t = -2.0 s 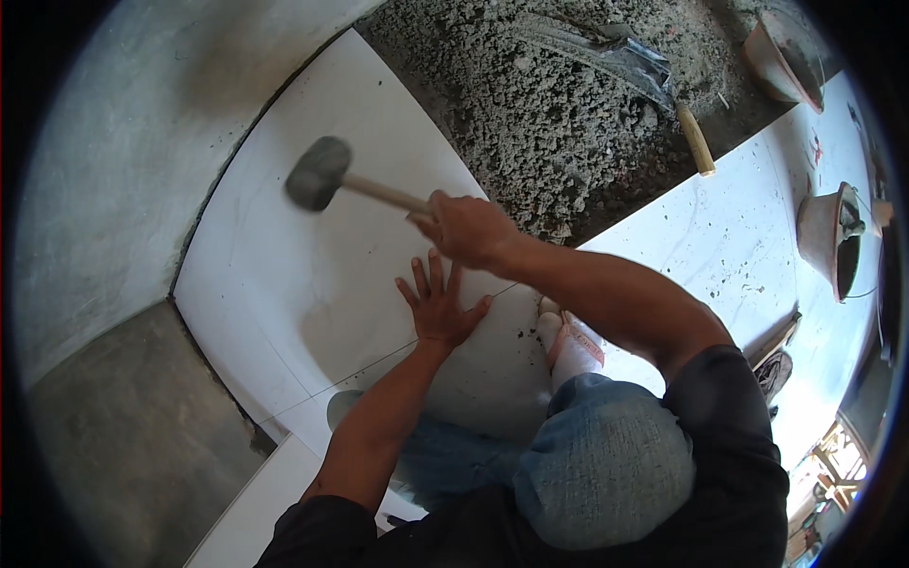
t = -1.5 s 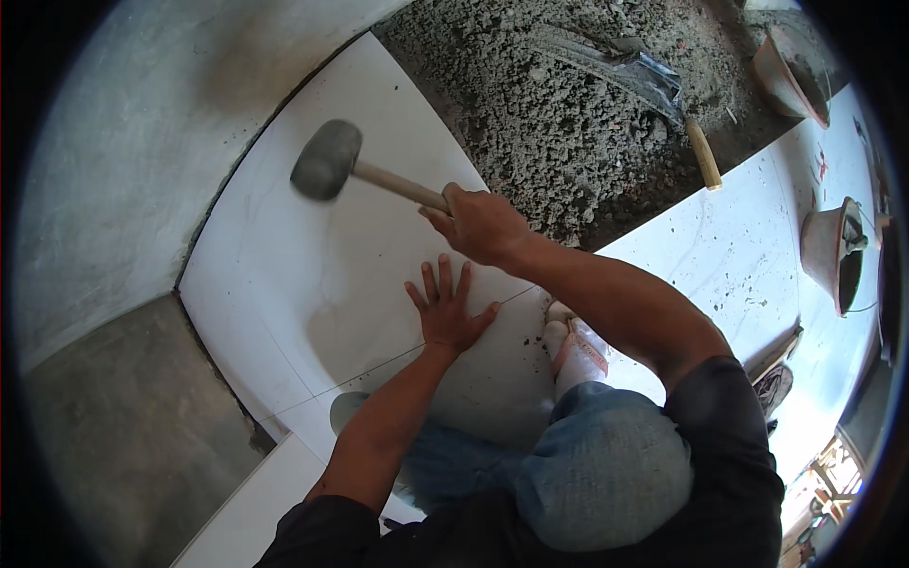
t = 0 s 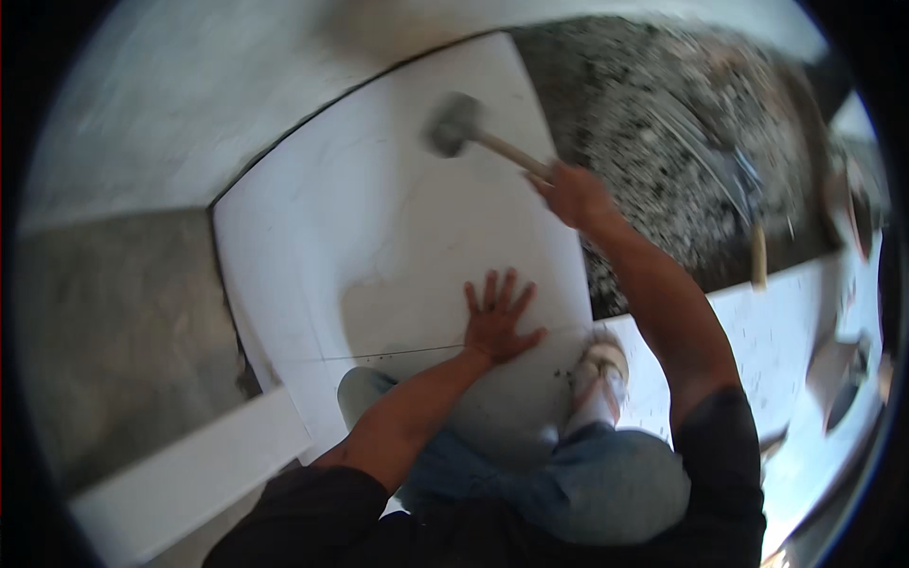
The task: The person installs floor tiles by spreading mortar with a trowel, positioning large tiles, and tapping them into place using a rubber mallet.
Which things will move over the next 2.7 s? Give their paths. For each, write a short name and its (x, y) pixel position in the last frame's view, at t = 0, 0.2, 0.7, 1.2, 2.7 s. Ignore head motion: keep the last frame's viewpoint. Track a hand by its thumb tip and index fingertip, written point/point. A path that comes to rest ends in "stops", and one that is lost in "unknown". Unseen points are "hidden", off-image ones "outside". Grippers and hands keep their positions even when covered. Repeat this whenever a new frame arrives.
rubber mallet with wooden handle: (477, 138) (494, 128) (482, 141) (453, 155) (675, 385)
right hand: (522, 170)/(541, 179) (526, 171)/(544, 171) (521, 166)/(550, 175) (501, 176)/(527, 180) (721, 156)/(734, 148)

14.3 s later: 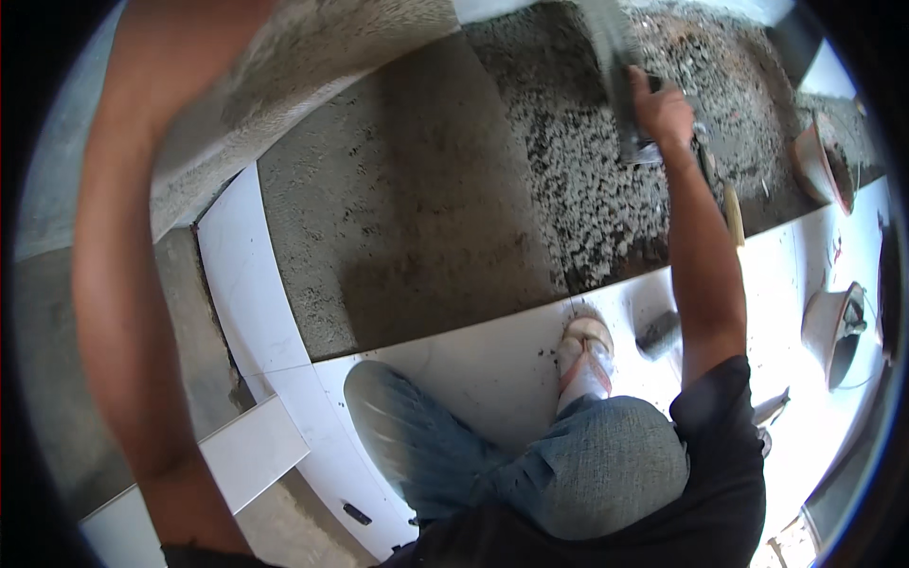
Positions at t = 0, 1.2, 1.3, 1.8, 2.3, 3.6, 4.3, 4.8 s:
large white marble-look tile: (291, 71) (421, 196) (421, 195) (417, 199) (407, 199) (386, 212) (401, 204) (415, 207)
rectangular steel trowel: (628, 82) (689, 153) stops
left hand: outside (547, 308)/(551, 291) (543, 309)/(545, 291) (334, 310)/(314, 313) (334, 321)/(314, 323) (345, 338)/(322, 336) (349, 331)/(322, 330) (354, 330)/(323, 329)
right hand: (635, 74)/(664, 95) (548, 255)/(558, 260) (546, 258)/(559, 264) (559, 239)/(578, 234) (550, 182)/(573, 193) (312, 130)/(325, 102) (514, 122)/(551, 114) (578, 158)/(592, 139)

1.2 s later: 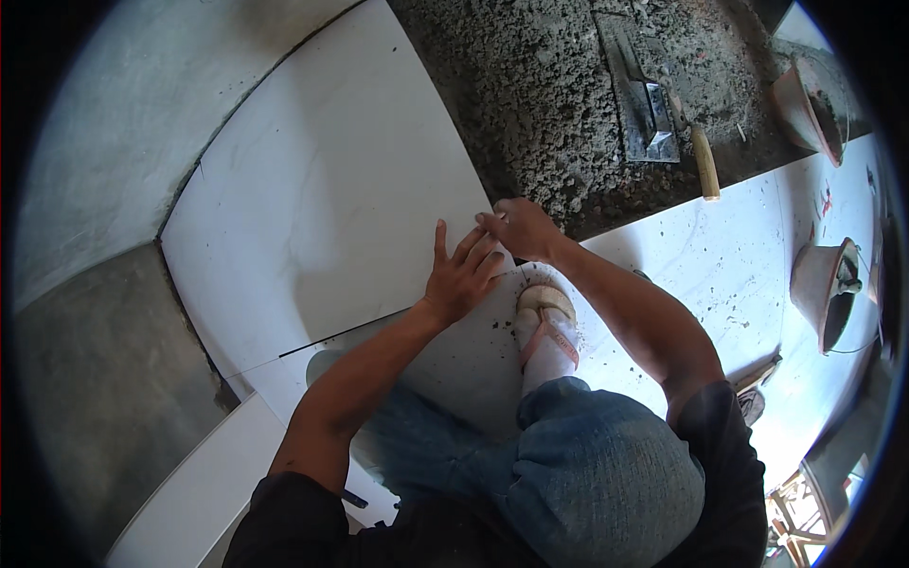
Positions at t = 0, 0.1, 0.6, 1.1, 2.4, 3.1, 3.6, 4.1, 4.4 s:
large white marble-look tile: (348, 177) (349, 176) (351, 179) (341, 182) (323, 198) (336, 188) (349, 188) stops
left hand: (494, 275)/(494, 258) (489, 277)/(487, 258) (290, 307)/(274, 313) (292, 318)/(275, 323) (304, 333)/(283, 335) (307, 325)/(283, 329) (312, 324)/(283, 328) (330, 337)/(300, 344) (308, 316)/(282, 325)
right hand: (484, 219)/(499, 222) (484, 223)/(501, 226) (498, 198)/(521, 190) (480, 139)/(509, 146) (238, 132)/(247, 101) (432, 81)/(474, 66) (504, 108)/(519, 85) (676, 263)/(695, 244) (656, 318)/(679, 301)

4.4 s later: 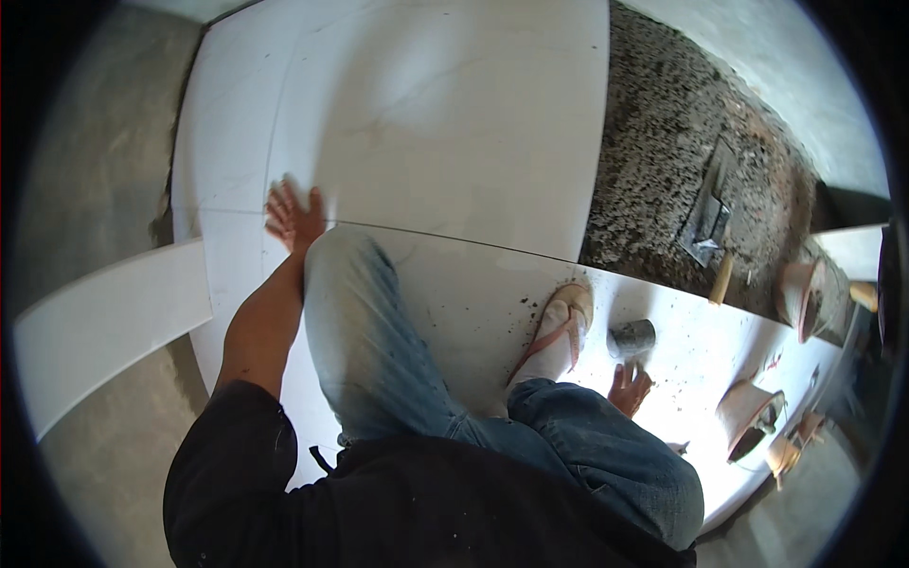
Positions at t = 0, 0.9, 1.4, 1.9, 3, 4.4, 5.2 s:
rubber mallet with wooden handle: (629, 359) (706, 229) (677, 194) (567, 151) (546, 68) outside outside
left hand: (314, 191)/(278, 183) (581, 230)/(576, 223) (558, 220)/(564, 195) (395, 123)/(356, 98) (379, 92)/(350, 68) outside (337, 47)/(302, 36)
right hand: (621, 367)/(642, 364) (667, 254)/(652, 266) (632, 244)/(629, 234) (568, 214)/(578, 225) (579, 156)/(586, 172) (575, 69)/(583, 90) (602, 75)/(602, 97)

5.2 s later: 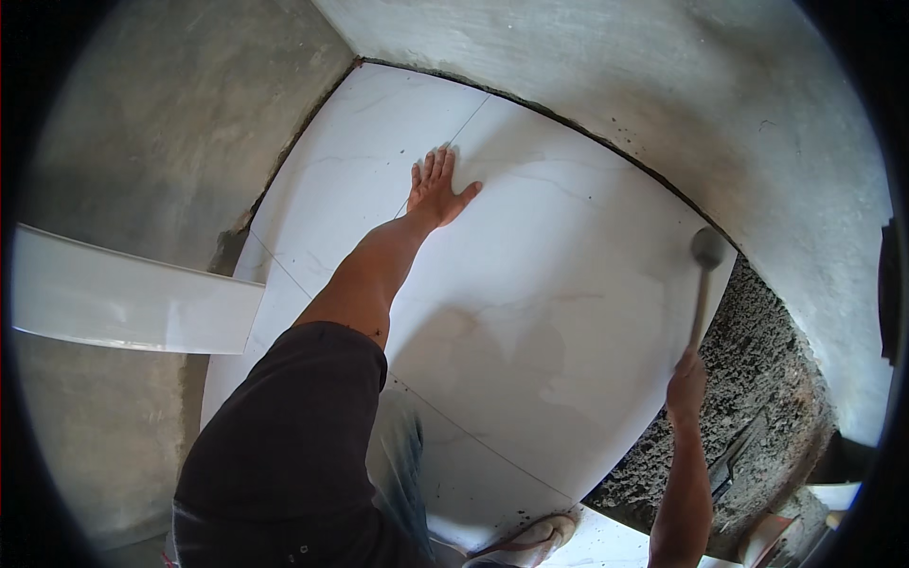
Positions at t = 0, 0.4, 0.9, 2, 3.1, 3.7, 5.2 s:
rubber mallet with wooden handle: (704, 280) (698, 284) (701, 287) (674, 308) (674, 310) (659, 327) (684, 291)
right hand: (694, 348)/(683, 359) (695, 347)/(686, 350) (684, 362)/(676, 365) (665, 370)/(663, 373) (657, 395)/(654, 406) (662, 392)/(662, 402) (678, 368)/(678, 380)

